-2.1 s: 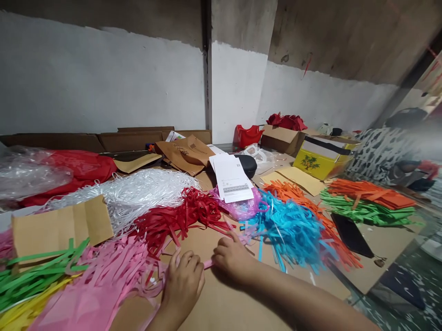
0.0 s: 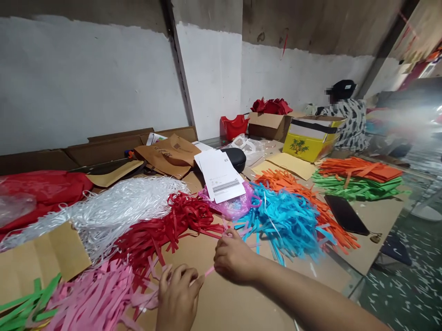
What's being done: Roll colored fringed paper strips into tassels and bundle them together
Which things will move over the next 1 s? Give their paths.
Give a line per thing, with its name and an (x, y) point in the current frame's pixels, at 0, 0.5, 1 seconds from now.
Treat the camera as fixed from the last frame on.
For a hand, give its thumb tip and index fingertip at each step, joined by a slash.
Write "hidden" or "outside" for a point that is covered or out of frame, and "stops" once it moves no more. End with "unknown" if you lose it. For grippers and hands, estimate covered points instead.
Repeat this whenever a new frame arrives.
pink fringed paper strip: (209, 272) (203, 271) (173, 323)
left hand: (193, 281)/(205, 279) (183, 273)/(196, 270) (179, 302)/(189, 290)
right hand: (214, 264)/(215, 266) (211, 273)/(212, 267) (208, 245)/(209, 245)

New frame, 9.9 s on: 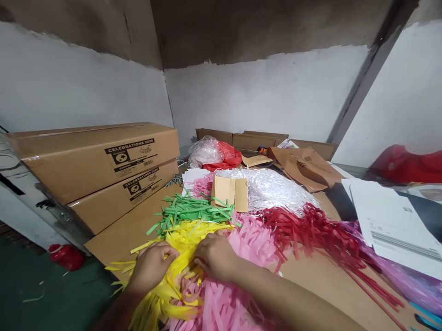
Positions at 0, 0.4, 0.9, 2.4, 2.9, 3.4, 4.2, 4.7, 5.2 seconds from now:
yellow fringed paper strip: (181, 257) (180, 253) (180, 219) (345, 315) outside outside outside outside (355, 330)
left hand: (175, 251)/(176, 259) (174, 247)/(174, 252) (158, 196)/(161, 198) unknown
right hand: (196, 264)/(196, 261) (193, 252)/(192, 239) (184, 278)/(188, 263) outside outside outside outside outside outside

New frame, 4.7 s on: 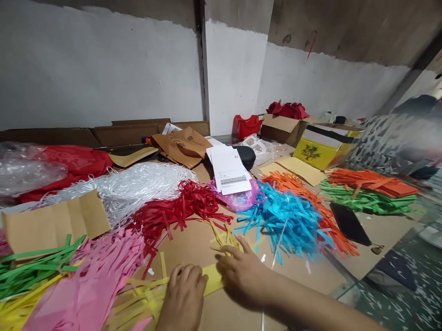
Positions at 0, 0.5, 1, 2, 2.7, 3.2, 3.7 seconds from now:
yellow fringed paper strip: (211, 279) (207, 271) (208, 273) (207, 267) stops
left hand: (198, 285)/(208, 282) (198, 278)/(198, 286) (197, 269)/(193, 280) (196, 275)/(193, 278) (194, 275)/(202, 274) (196, 269)/(200, 270) (192, 268)/(192, 273)
right hand: (226, 281)/(215, 274) (219, 270)/(224, 273) (222, 264)/(225, 267) (221, 261)/(224, 260) (223, 258)/(220, 261) (214, 260)/(214, 257) (219, 259)/(222, 258)

